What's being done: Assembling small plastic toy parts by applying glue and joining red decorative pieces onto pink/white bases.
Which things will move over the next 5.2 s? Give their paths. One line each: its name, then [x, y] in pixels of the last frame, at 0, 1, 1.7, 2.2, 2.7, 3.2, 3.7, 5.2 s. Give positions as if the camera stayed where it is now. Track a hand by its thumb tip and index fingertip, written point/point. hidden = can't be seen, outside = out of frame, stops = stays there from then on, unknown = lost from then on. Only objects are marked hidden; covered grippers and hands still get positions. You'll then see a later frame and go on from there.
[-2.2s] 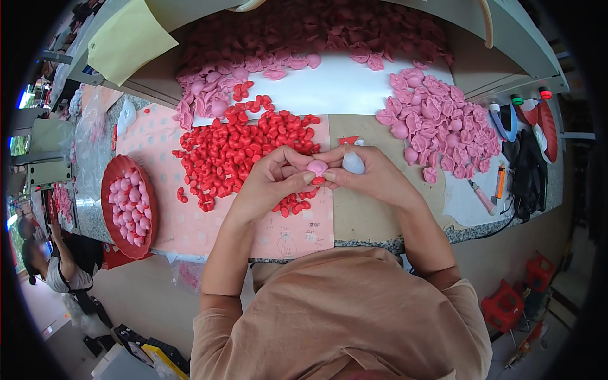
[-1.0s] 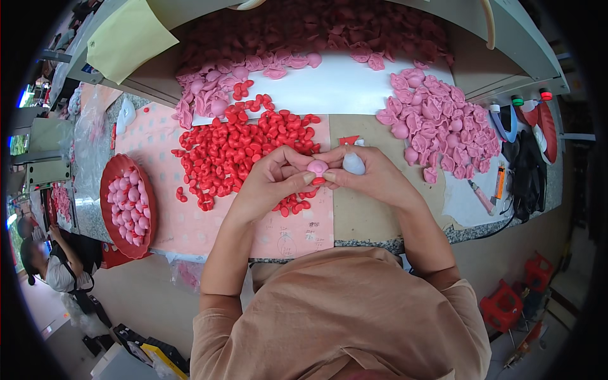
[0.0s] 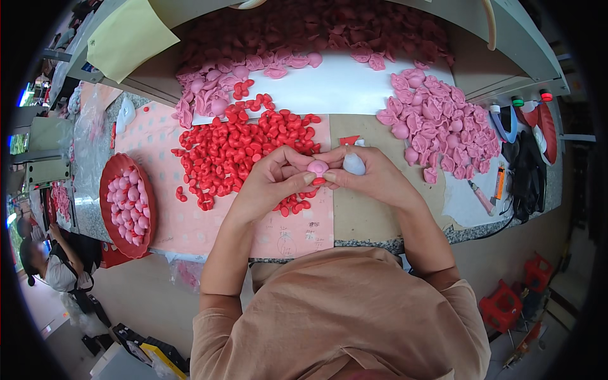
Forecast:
translucent glue bottle: [353, 163] [352, 159] [357, 164] [353, 166] [353, 164] [358, 157] [375, 156] [386, 164]
pink toy with red feet: [317, 170] [315, 157] [309, 157] [308, 157] [309, 159] [311, 156] [245, 160] hidden
left hand: [309, 175]/[310, 164] [310, 167]/[312, 144] [313, 173]/[304, 148] [312, 171]/[304, 147] [314, 170]/[306, 150] [316, 168]/[307, 152] [256, 160]/[248, 149] [264, 181]/[276, 159]
right hand: [330, 176]/[321, 162] [325, 168]/[320, 143] [330, 165]/[322, 142] [327, 166]/[318, 150] [326, 166]/[320, 150] [330, 158]/[323, 150] [346, 151]/[341, 147] [360, 158]/[352, 130]

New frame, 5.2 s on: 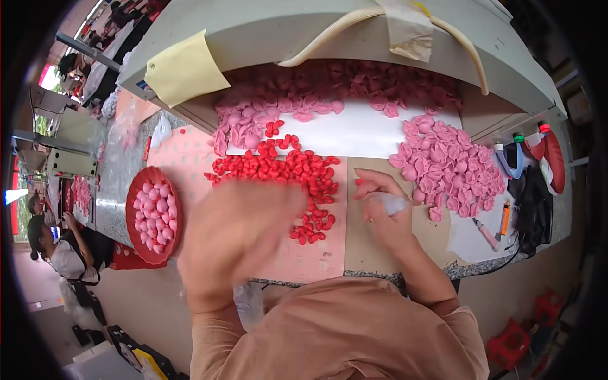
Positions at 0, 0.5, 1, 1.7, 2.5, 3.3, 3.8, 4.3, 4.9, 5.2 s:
translucent glue bottle: [389, 203] [361, 201] [341, 197] [369, 189] [375, 187] [363, 194] [364, 193] [361, 195] [357, 200] [358, 199]
pink plastic half shell: hidden hidden [267, 139] [330, 203] [320, 189] [328, 190] [329, 187] [329, 188] [331, 194] [331, 193]
red plastic feet piece: hidden hidden hidden [340, 181] [349, 180] [341, 190] stops
left hand: [284, 211]/[296, 195] [321, 110]/[317, 101] [254, 139]/[272, 133] [330, 181]/[338, 192] [319, 180]/[330, 167] [326, 195]/[327, 185] [328, 192]/[326, 186] [325, 192]/[326, 189] [323, 188]/[333, 187] [323, 188]/[334, 185]
right hand: [366, 198]/[361, 173] [344, 196]/[341, 184] [336, 198]/[335, 186] [341, 190]/[338, 173] [348, 193]/[347, 172] [338, 199]/[341, 183] [341, 195]/[342, 183] [337, 196]/[335, 184] [333, 202]/[330, 196] [335, 200]/[330, 195]

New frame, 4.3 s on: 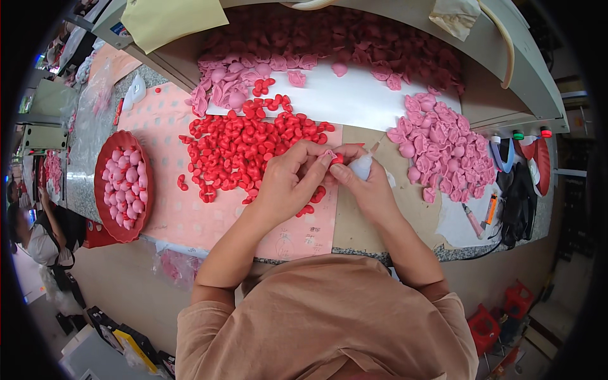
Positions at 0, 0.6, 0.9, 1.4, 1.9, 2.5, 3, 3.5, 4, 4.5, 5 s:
translucent glue bottle: [361, 166] [356, 171] [358, 170] [358, 170] [357, 163] [361, 165] [350, 183] [375, 151] [393, 160] [386, 161] [386, 160]
pink plastic half shell: [328, 156] [330, 162] [331, 162] [331, 162] [330, 152] [335, 159] [329, 148] [320, 145] [329, 157] stops
red plastic feet piece: [337, 160] [336, 163] [337, 162] [340, 163] [339, 154] [341, 159] [335, 161] [310, 152] [317, 155] stops
left hand: [324, 160]/[324, 157] [323, 155]/[332, 155] [322, 155]/[334, 153] [323, 162]/[337, 153] [325, 155]/[334, 143] [327, 161]/[338, 148] [322, 159]/[324, 129] [291, 133]/[320, 127] [305, 144]/[330, 141] stops
right hand: [335, 165]/[333, 153] [331, 171]/[326, 165] [333, 169]/[326, 163] [333, 173]/[334, 168] [335, 161]/[331, 154] [336, 168]/[332, 164] [349, 159]/[327, 159] [358, 161]/[365, 147] [383, 163]/[393, 150] [373, 164]/[387, 154] [372, 162]/[384, 152]

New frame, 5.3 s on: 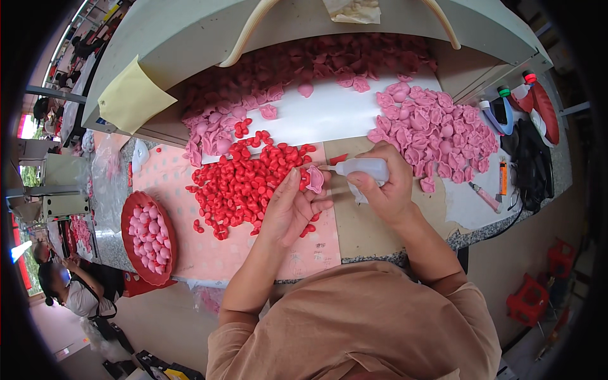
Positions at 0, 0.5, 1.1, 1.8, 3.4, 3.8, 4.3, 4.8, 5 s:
translucent glue bottle: [365, 169] [364, 170] [363, 172] [362, 173] [356, 180] [362, 173] [356, 177] [436, 145] [409, 147]
pink plastic half shell: [315, 180] [314, 176] [308, 169] [304, 163] [303, 160] [307, 161] [311, 162] [297, 160] [291, 157]
red plastic feet piece: [304, 179] [303, 178] [300, 176] [299, 173] [301, 172] [304, 173] [308, 174] [292, 171] [286, 167]
left hand: [292, 170]/[315, 166] [292, 171]/[312, 162] [290, 171]/[305, 154] [288, 173]/[293, 149] [289, 172]/[294, 149] [290, 171]/[299, 150] [296, 172]/[305, 151] [276, 168]/[290, 148] [268, 164]/[284, 146]
right hand: [350, 175]/[362, 159] [348, 176]/[362, 160] [345, 179]/[360, 163] [343, 180]/[360, 162] [337, 190]/[353, 167] [348, 181]/[360, 163] [344, 182]/[356, 164] [418, 140]/[428, 132] [397, 147]/[399, 131]

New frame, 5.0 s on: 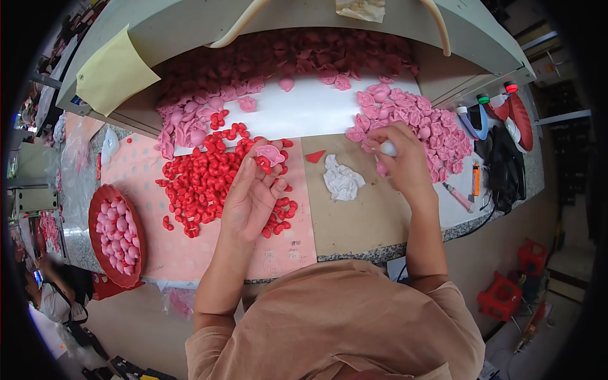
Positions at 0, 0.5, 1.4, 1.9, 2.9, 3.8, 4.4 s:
translucent glue bottle: [388, 149] [344, 154] [331, 183] [332, 175] [335, 170] [332, 173] [329, 177]
pink plastic half shell: [269, 154] [285, 156] [286, 163] [295, 169] [303, 167] [305, 170] [305, 173]
red plastic feet piece: [263, 164] [279, 166] [277, 173] [289, 177] [295, 172] [298, 174] [298, 178]
pink plastic half shell: hidden [324, 147] [306, 177] [301, 171] [307, 168] [308, 171] [308, 174]
left hand: [245, 161]/[261, 142] [263, 165]/[278, 144] [259, 166]/[285, 146] [274, 172]/[286, 153] [283, 177]/[291, 164] [296, 189]/[292, 159] [300, 194]/[291, 162]
right hand: [376, 149]/[379, 132] [324, 150]/[334, 141] [314, 190]/[305, 169] [301, 190]/[299, 160] [307, 180]/[299, 158] [312, 173]/[301, 162] [316, 172]/[300, 164]

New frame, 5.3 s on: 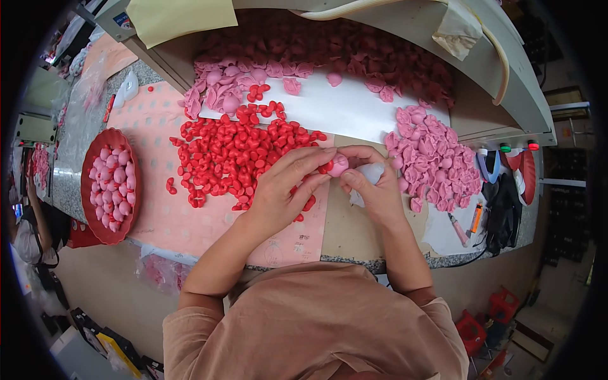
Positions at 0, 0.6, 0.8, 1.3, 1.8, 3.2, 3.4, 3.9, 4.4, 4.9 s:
translucent glue bottle: [368, 175] [364, 176] [366, 174] [362, 177] [357, 184] [359, 185] [359, 187] [357, 189] [357, 191] [359, 186]
pink plastic half shell: [336, 163] [332, 170] [330, 170] [329, 171] [320, 162] [329, 171] [326, 172] [326, 174] [330, 182] [327, 178]
red plastic feet piece: [326, 167] [323, 169] [324, 167] [323, 166] [317, 175] [341, 175] [339, 175] [337, 176] [331, 180] [328, 176]
pink plastic half shell: [339, 166] [334, 173] [331, 173] [331, 175] [323, 165] [328, 174] [326, 175] [326, 176] [330, 187] [328, 182]
left hand: [324, 181]/[329, 154] [326, 181]/[328, 144] [330, 182]/[327, 144] [328, 182]/[325, 157] [303, 151]/[325, 153] [318, 178]/[323, 156] [317, 180]/[320, 158] [315, 178]/[322, 161] [317, 183]/[326, 168] [310, 175]/[324, 161]
right hand: [342, 173]/[341, 151] [339, 174]/[336, 163] [341, 172]/[339, 160] [342, 174]/[337, 160] [327, 185]/[331, 155] [331, 189]/[335, 160] [330, 188]/[333, 161] [328, 192]/[333, 163] [324, 199]/[328, 169] [330, 192]/[331, 161]

